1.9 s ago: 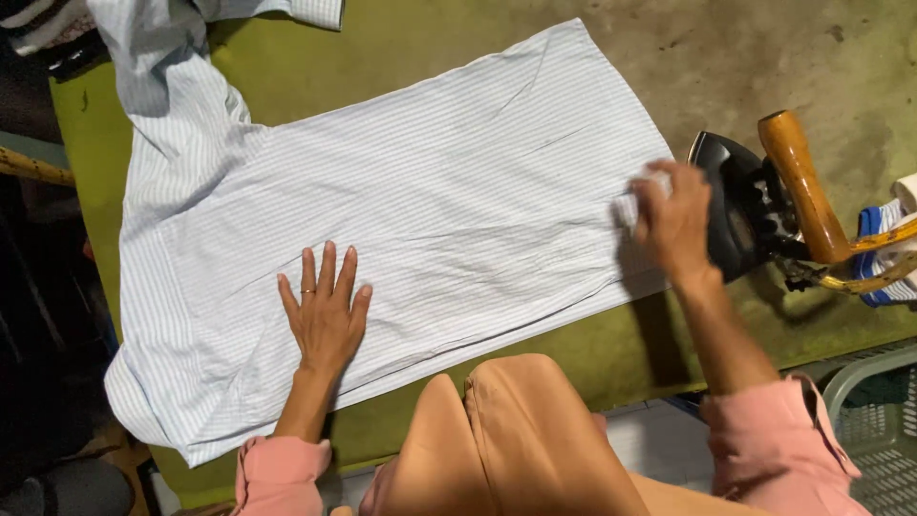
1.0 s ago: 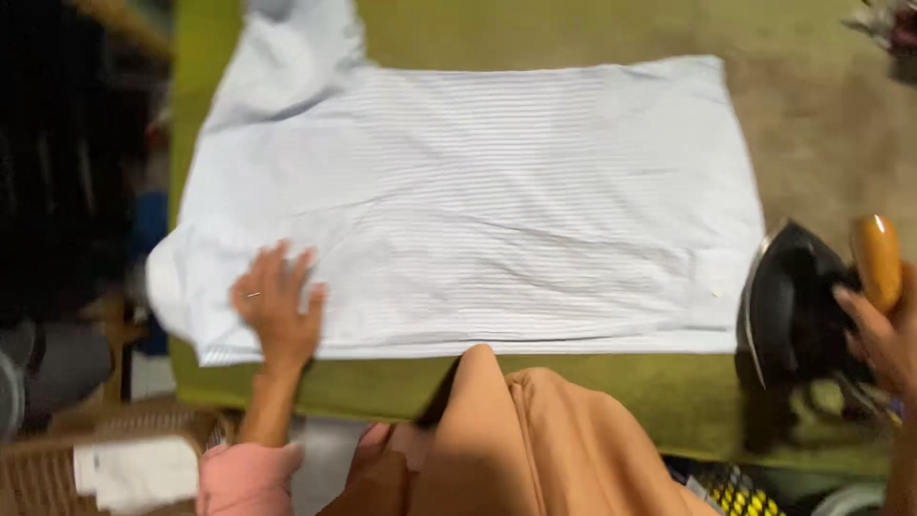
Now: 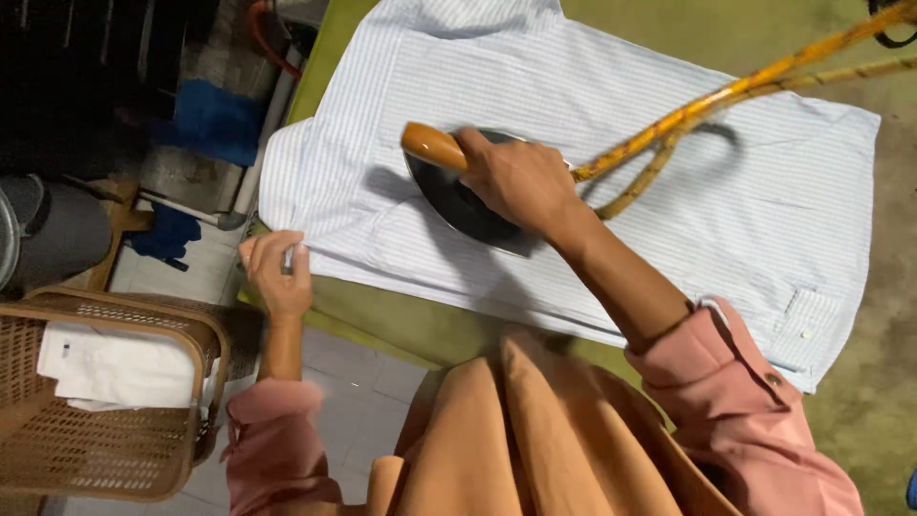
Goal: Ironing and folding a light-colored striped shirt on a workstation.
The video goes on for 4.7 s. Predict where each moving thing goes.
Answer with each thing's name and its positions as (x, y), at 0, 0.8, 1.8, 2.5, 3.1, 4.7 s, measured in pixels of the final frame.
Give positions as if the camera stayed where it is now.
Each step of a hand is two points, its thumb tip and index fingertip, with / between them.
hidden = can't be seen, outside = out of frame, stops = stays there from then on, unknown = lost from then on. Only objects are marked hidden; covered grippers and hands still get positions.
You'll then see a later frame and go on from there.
black iron with wooden handle: (476, 186) (430, 237) (485, 205) (679, 288) (705, 265) (818, 161)
left hand: (302, 241)/(304, 241) (285, 233)/(274, 219) (192, 215)/(192, 186) (212, 205)/(201, 172) (198, 203)/(186, 173) (574, 217)/(583, 177)
right hand: (471, 178)/(468, 152) (418, 252)/(399, 228) (470, 207)/(475, 193) (682, 292)/(694, 262) (712, 281)/(709, 247) (844, 134)/(852, 117)

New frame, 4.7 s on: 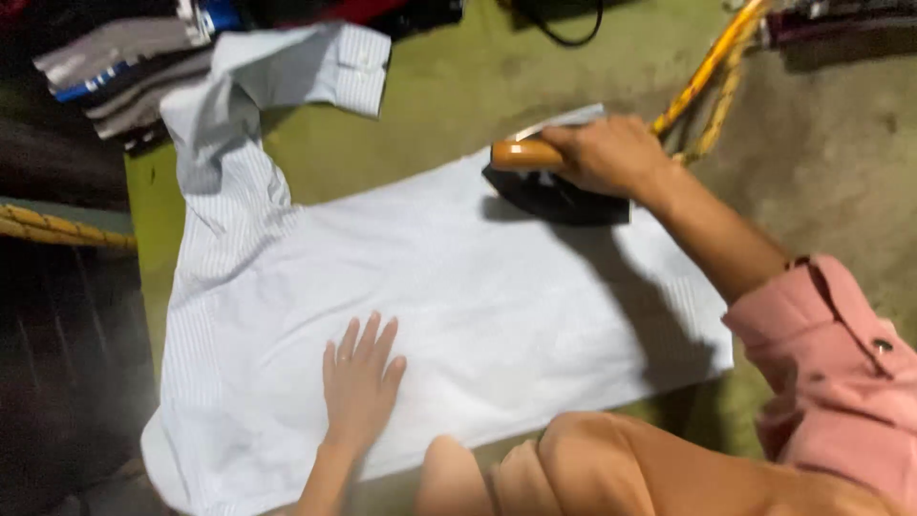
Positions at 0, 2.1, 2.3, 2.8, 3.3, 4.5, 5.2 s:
light blue striped shirt: (437, 315) (477, 357) (465, 373) (439, 378) (428, 375) (472, 332) (465, 335)
black iron with wooden handle: (562, 179) hidden hidden hidden hidden (759, 177) (759, 177)
left hand: (403, 358)/(392, 319) outside/(218, 514) (161, 478)/(150, 445) (161, 415)/(174, 397) (133, 420)/(157, 403) (269, 373)/(249, 337) (217, 372)/(259, 380)
right hand: (564, 145)/(563, 127) (762, 281)/(743, 271) (705, 261)/(684, 238) (306, 295)/(231, 297) (369, 375)/(375, 355) (654, 285)/(672, 249) (482, 504)/(483, 492)

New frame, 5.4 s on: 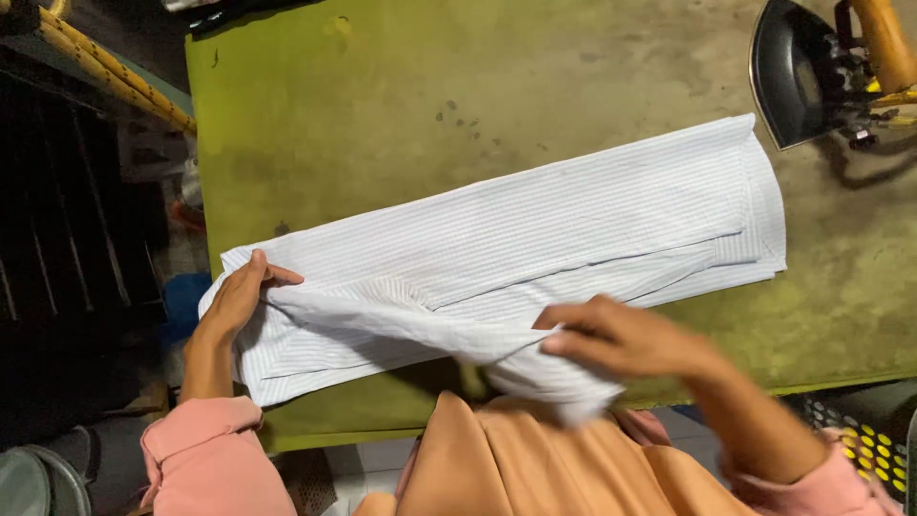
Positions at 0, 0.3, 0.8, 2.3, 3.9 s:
light blue striped shirt: (494, 258) (495, 257) (506, 254) (514, 266) (472, 244)
left hand: (258, 252)/(298, 277) (290, 266)/(293, 277) (300, 289)/(287, 279) (285, 266)/(281, 274) (258, 241)/(260, 236)
right hand: (548, 346)/(535, 352) (681, 285)/(633, 227) (754, 153)/(734, 147) (565, 315)/(551, 316) (601, 233)/(602, 225)

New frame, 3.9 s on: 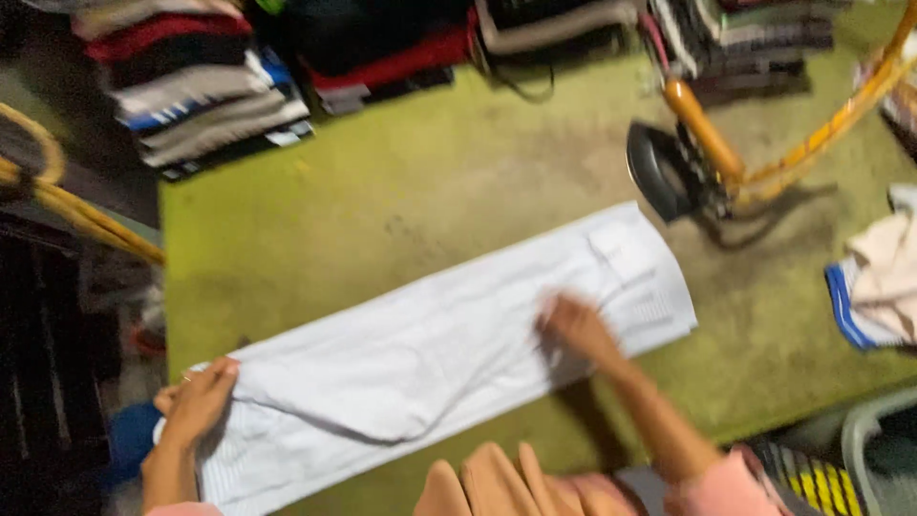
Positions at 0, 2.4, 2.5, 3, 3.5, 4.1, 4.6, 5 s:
light blue striped shirt: (437, 351) (436, 375) (429, 359) (426, 360) (400, 341) (418, 347) (428, 354) (447, 359)
black iron with wooden handle: (685, 161) (588, 268) (530, 301) (244, 390) (343, 397) (275, 416) (427, 312) (306, 348)
left hand: (233, 367)/(235, 362) (189, 385)/(183, 399) (197, 377)/(190, 394) (182, 381)/(199, 390) (191, 376)/(192, 384) (188, 370)/(194, 374) (196, 363)/(202, 366) (192, 369)/(196, 374)
right hand: (543, 333)/(543, 326) (600, 265)/(580, 233) (562, 295)/(538, 258) (290, 389)/(261, 371) (381, 401)/(358, 376) (318, 425)/(297, 408) (450, 315)/(439, 287) (333, 344)/(324, 331)

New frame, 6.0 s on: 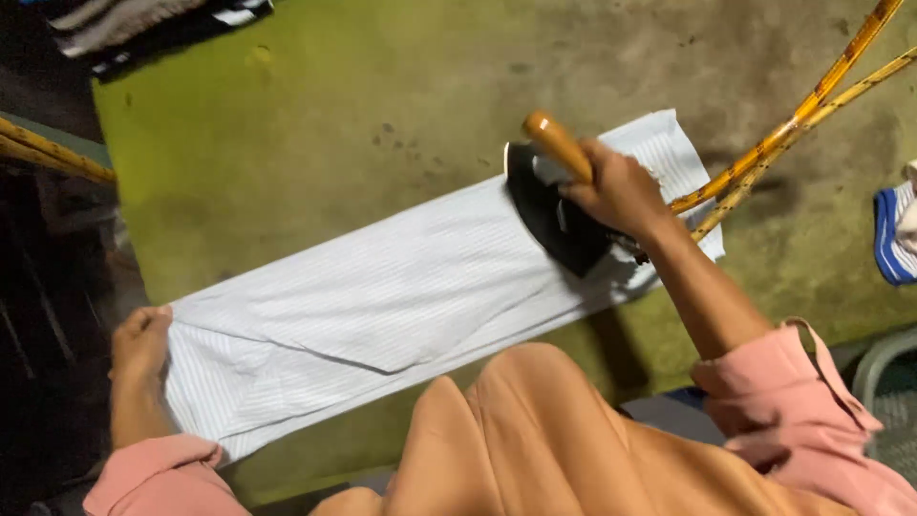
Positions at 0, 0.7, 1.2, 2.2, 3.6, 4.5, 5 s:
light blue striped shirt: (444, 287) (452, 269) (452, 269) (452, 269) (452, 269) (556, 228) (430, 274)
black iron with wooden handle: (566, 201) (577, 231) (641, 191) (429, 287) (791, 129) (769, 141) (755, 148)
left hand: (168, 313)/(172, 315) (375, 325)/(359, 281) (394, 326)/(372, 283) (222, 411)/(167, 401) (432, 296)/(410, 260) (539, 286)/(521, 240) (277, 310)/(312, 261)
right hand: (573, 206)/(573, 169) (593, 224)/(587, 186) (668, 174)/(665, 146) (440, 310)/(429, 299) (810, 120)/(843, 68) unknown

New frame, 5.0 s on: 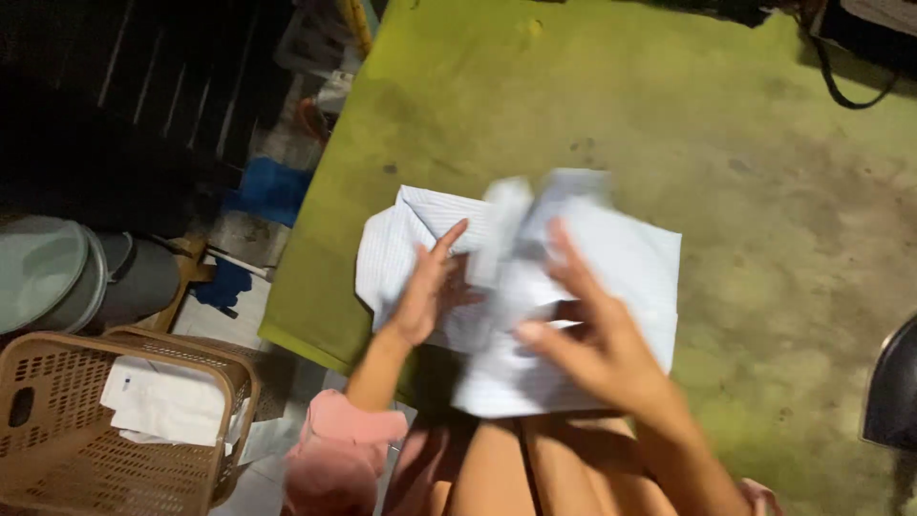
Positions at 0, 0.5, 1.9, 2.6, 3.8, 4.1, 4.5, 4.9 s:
light blue striped shirt: (537, 294) (517, 283) (517, 284) (607, 278) (581, 267) (589, 270) stops
black iron with wooden handle: (894, 390) (894, 390) (894, 390) (894, 390) (894, 390) (894, 390) (841, 324) (564, 156)
left hand: (425, 243)/(465, 223) (416, 252)/(416, 245) (445, 236)/(512, 233) (527, 178)/(528, 148) (552, 174)/(547, 139) (529, 155)/(514, 123) (508, 158)/(503, 129) (467, 140)/(449, 105)
right hand: (526, 339)/(548, 242) (580, 296)/(610, 260) (687, 406)/(658, 373) (627, 373)/(635, 331) (645, 165)/(661, 133) outside (883, 314)/(908, 279) (560, 144)/(550, 101)

